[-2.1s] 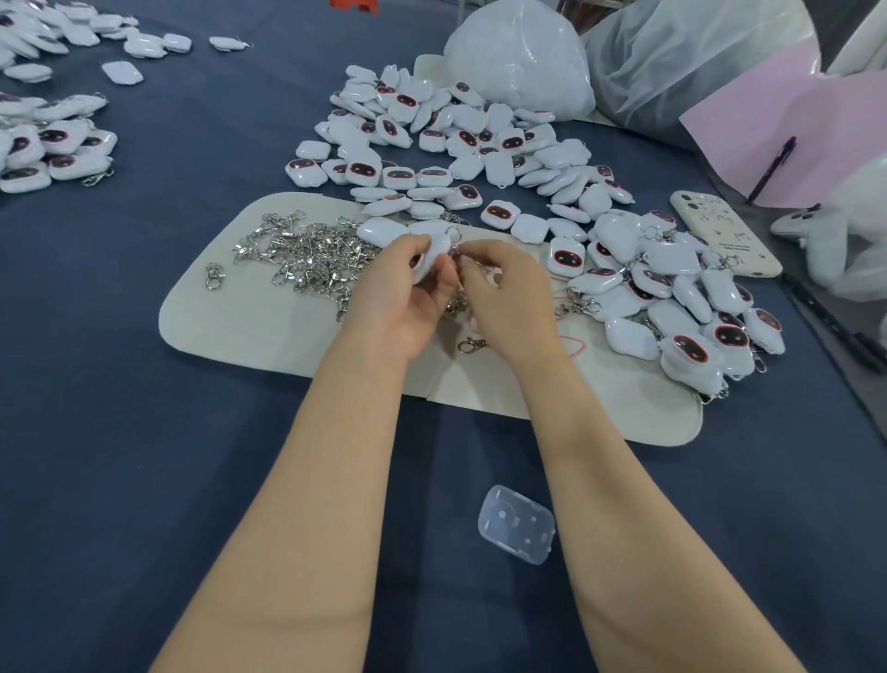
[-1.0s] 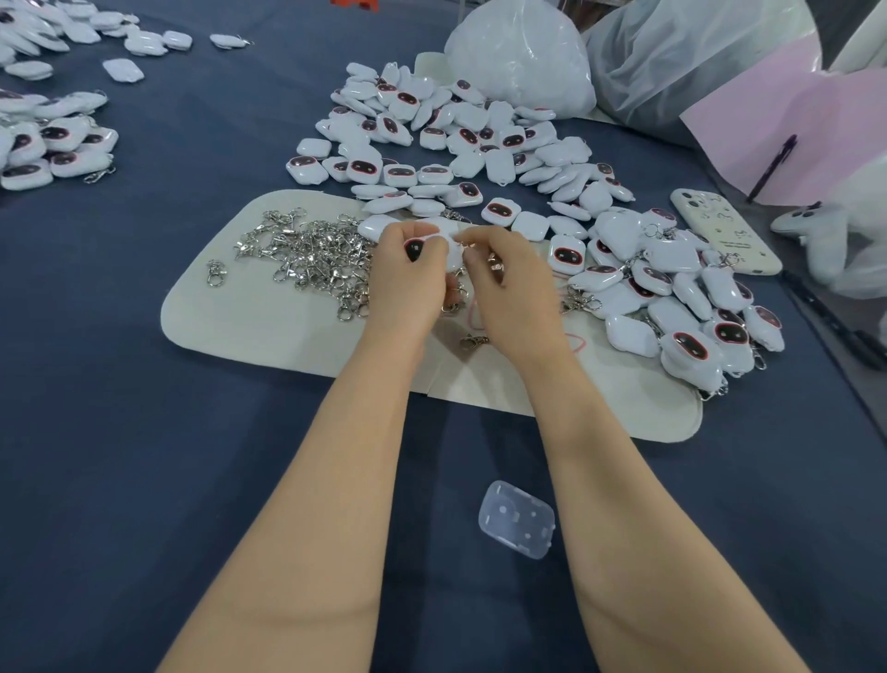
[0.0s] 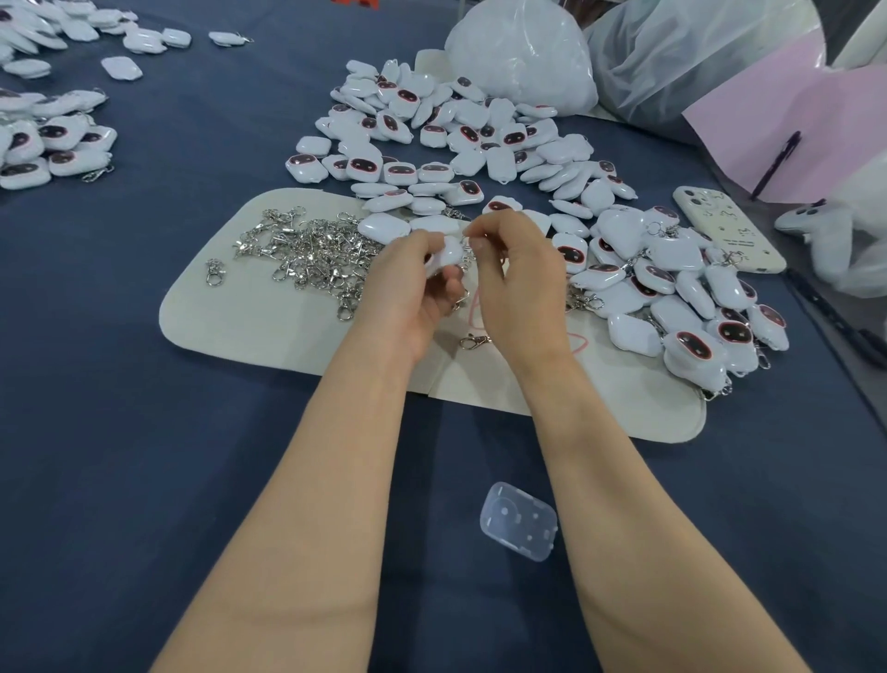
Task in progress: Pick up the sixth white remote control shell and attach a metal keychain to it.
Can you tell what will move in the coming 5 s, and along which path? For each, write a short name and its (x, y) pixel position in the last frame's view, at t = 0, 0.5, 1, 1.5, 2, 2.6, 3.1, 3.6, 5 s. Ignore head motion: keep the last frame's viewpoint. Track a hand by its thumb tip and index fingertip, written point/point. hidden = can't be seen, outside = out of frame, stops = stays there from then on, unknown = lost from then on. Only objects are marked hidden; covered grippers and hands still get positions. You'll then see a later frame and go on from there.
white remote control shell: (445, 255) (438, 245) (442, 255) (442, 245) (468, 229) (621, 261) stops
white remote control shell: (536, 222) (536, 222) (536, 222) (536, 222) hidden hidden (519, 220) (514, 222) (419, 237)
metal keychain clasp: (468, 247) (468, 241) (466, 233) (465, 245) (497, 236) hidden hidden hidden hidden
left hand: (443, 245)/(450, 240) (435, 237)/(440, 221) (450, 241)/(460, 238) (435, 236)/(439, 228) (408, 213)/(404, 196) (387, 230)/(397, 218) (403, 240)/(414, 223) (404, 239)/(417, 224) (403, 224)/(408, 218)
right hand: (484, 238)/(470, 232) (475, 246)/(469, 222) (480, 233)/(467, 220) (482, 239)/(468, 232) (498, 228)/(496, 224) (499, 227)/(501, 198) (499, 244)/(503, 210) (492, 240)/(491, 226) (447, 303)/(448, 285)

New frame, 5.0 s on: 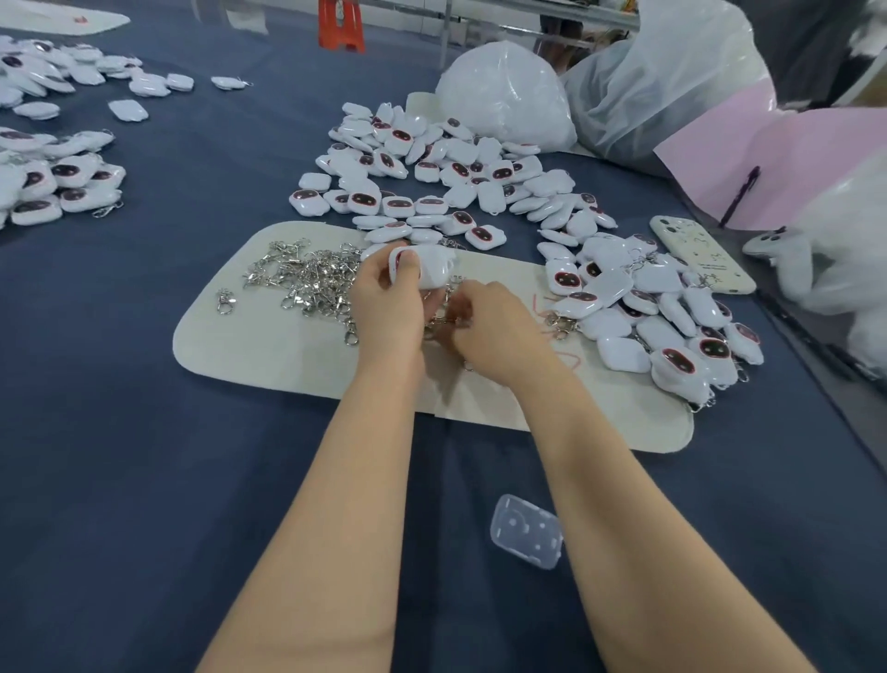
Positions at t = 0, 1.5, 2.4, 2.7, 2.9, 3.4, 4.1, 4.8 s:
white remote control shell: (423, 266) (442, 285) (431, 278) stops
metal keychain clasp: (449, 319) (483, 267) (464, 272) (456, 263) (454, 265) (458, 269) (461, 264) (455, 262)
left hand: (407, 255)/(412, 249) (467, 274)/(475, 277) (456, 261)/(458, 266) (445, 259)/(449, 262) (441, 260)/(445, 258) (445, 259)/(448, 262) (453, 267)/(456, 274) (443, 262)/(443, 266)
right hand: (447, 327)/(448, 310) (495, 254)/(496, 255) (475, 269)/(466, 246) (466, 264)/(450, 258) (466, 267)/(452, 257) (460, 272)/(457, 267) (470, 268)/(464, 257) (466, 270)/(450, 249)

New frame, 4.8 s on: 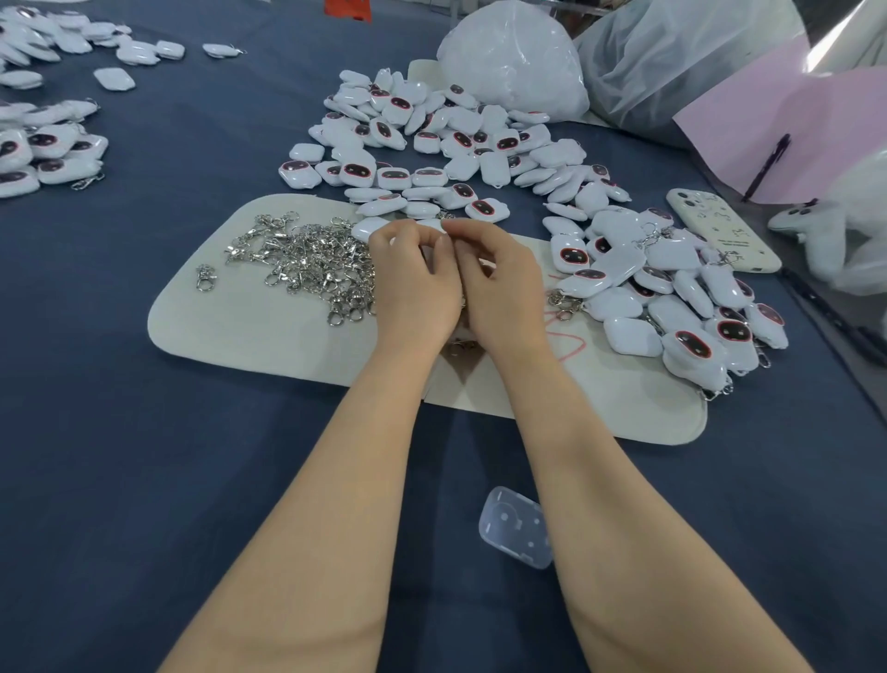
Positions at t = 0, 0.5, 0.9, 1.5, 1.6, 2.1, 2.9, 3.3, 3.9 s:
left hand: (437, 236)/(438, 241) (451, 240)/(455, 238) (452, 237)/(454, 240) (450, 241)/(453, 246) (445, 241)/(451, 248) (440, 237)/(443, 244) stops
right hand: (461, 245)/(445, 222) (465, 236)/(460, 229) (466, 239)/(456, 232) (469, 243)/(467, 231) (466, 241)/(471, 231) (460, 248)/(460, 239) stops

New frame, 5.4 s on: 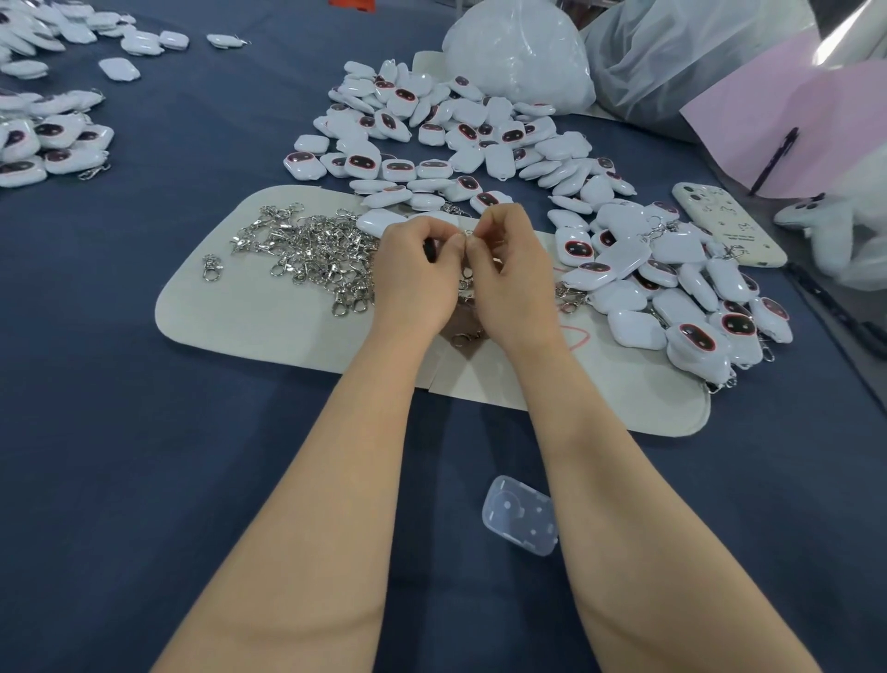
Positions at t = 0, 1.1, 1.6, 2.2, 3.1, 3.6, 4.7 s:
white remote control shell: (432, 250) (430, 242) (428, 244) (431, 246) (427, 241) (422, 238) (425, 234)
left hand: (454, 232)/(466, 238) (432, 240)/(431, 208) (425, 241)/(426, 209) (431, 241)/(432, 212) (430, 236)/(420, 209) (429, 226)/(414, 216) (430, 211)/(422, 210)

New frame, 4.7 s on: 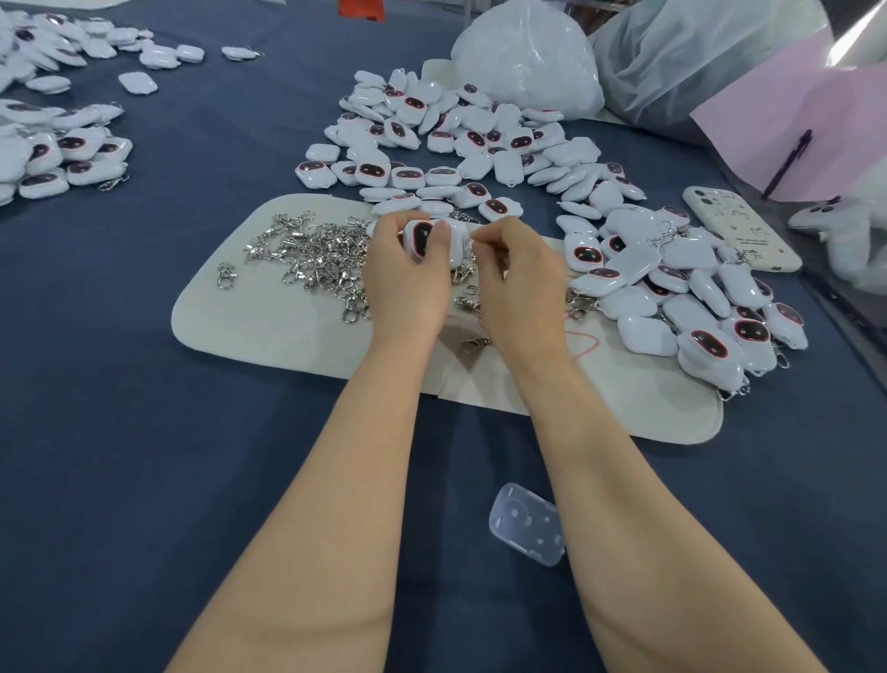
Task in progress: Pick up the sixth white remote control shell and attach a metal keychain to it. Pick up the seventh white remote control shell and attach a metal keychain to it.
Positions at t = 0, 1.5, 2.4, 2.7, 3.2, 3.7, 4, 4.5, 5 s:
white remote control shell: (434, 241) (435, 235) (447, 238) (439, 241) (454, 241) (625, 201) (589, 226) (534, 264) hidden
white remote control shell: (446, 227) (446, 227) (446, 227) (446, 227) (446, 227) (446, 227) (446, 227) (435, 239) (477, 239)
left hand: (438, 219)/(431, 219) (436, 216)/(431, 218) (444, 232)/(450, 239) (437, 227)/(434, 218) (446, 223)/(453, 198) (400, 233)/(411, 215) (400, 236)/(411, 220) (395, 239)/(403, 218) (481, 228)/(471, 215)
right hand: (487, 244)/(475, 244) (486, 237)/(476, 239) (484, 230)/(479, 226) (487, 236)/(478, 236) (483, 233)/(479, 222) (610, 221)/(636, 212) (516, 232)/(560, 182) (444, 249)/(441, 219) (500, 208)/(496, 219)

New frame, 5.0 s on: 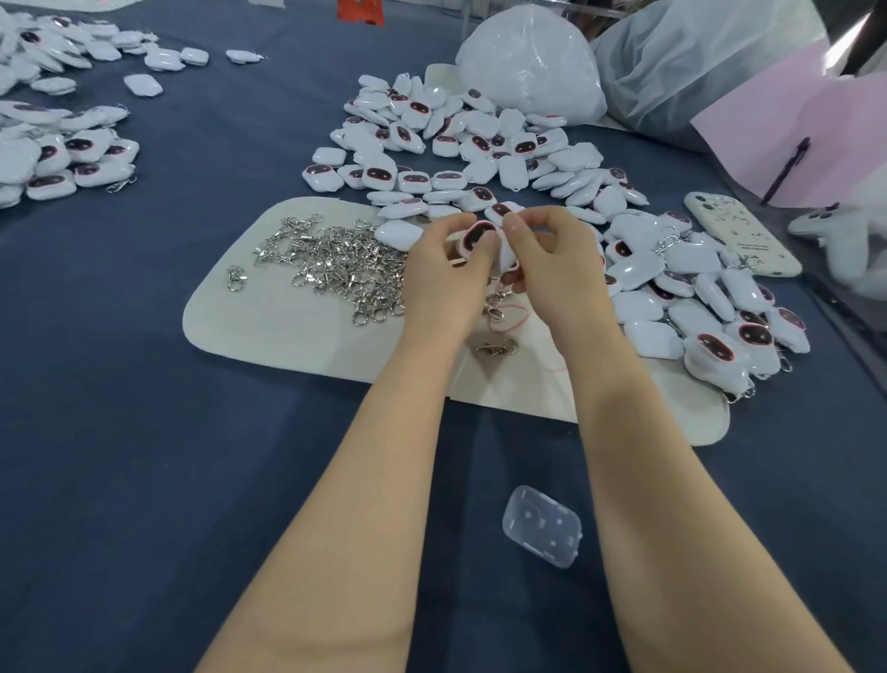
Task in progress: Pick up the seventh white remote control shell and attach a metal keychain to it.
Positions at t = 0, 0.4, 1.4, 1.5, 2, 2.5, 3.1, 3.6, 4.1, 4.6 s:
white remote control shell: (486, 243) (447, 238) (423, 236) (427, 237) (441, 250) (437, 249) (439, 249) (448, 251) stops
metal keychain clasp: hidden hidden (478, 254) (488, 247) (482, 232) (469, 247) stops
left hand: (490, 232)/(480, 219) (447, 229)/(433, 228) (448, 243)/(428, 230) (448, 243)/(433, 232) (471, 237)/(477, 244) (456, 234)/(462, 238) (455, 233)/(459, 238) (471, 242)/(476, 241) (459, 239)/(465, 247) (451, 236)/(455, 236)
right hand: (509, 212)/(505, 223) (487, 236)/(482, 249) (492, 243)/(493, 237) (500, 238)/(502, 233) (493, 227)/(498, 223) (491, 239)/(483, 216) (480, 241)/(472, 232) (485, 240)/(483, 234) (482, 245)/(479, 236) (475, 247)/(478, 241)

